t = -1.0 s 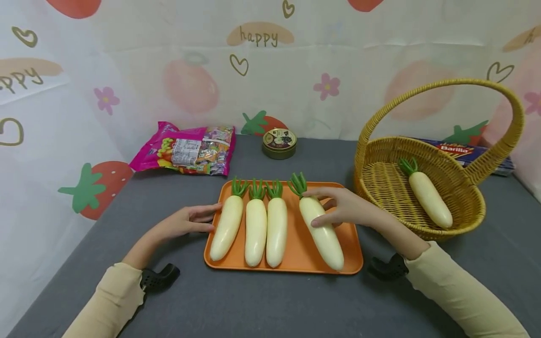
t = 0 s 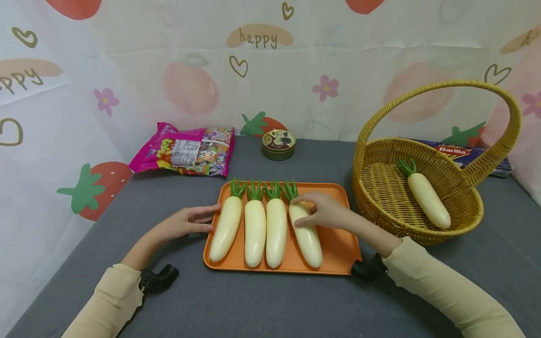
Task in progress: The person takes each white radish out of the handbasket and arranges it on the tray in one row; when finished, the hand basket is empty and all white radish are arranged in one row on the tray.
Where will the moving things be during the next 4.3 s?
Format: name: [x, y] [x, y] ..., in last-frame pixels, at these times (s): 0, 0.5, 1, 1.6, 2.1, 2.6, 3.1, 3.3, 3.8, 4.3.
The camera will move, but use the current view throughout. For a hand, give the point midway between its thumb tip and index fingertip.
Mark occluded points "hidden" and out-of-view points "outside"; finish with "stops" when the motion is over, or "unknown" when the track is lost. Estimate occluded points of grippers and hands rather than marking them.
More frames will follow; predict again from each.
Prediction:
right hand: [288, 209] [289, 211] [294, 206] [341, 171] [387, 138] [391, 138] [390, 147] [390, 154] [391, 170] [391, 180]

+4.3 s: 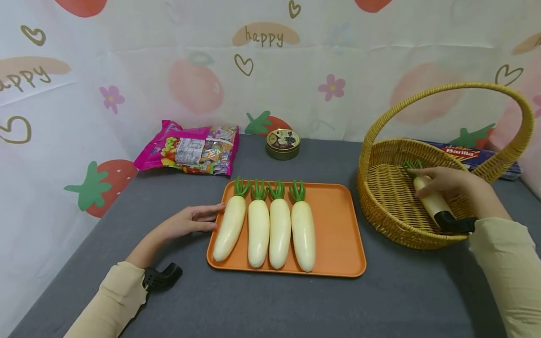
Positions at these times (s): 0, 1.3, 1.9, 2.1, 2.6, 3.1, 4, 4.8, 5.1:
white radish with green top: [433, 201] [429, 187] [421, 172] [418, 173] [412, 178] [412, 186] [411, 211] [381, 233] [365, 229]
right hand: [397, 181] [404, 166] [402, 150] [400, 149] [393, 152] [392, 160] [385, 178] [352, 199] [340, 198]

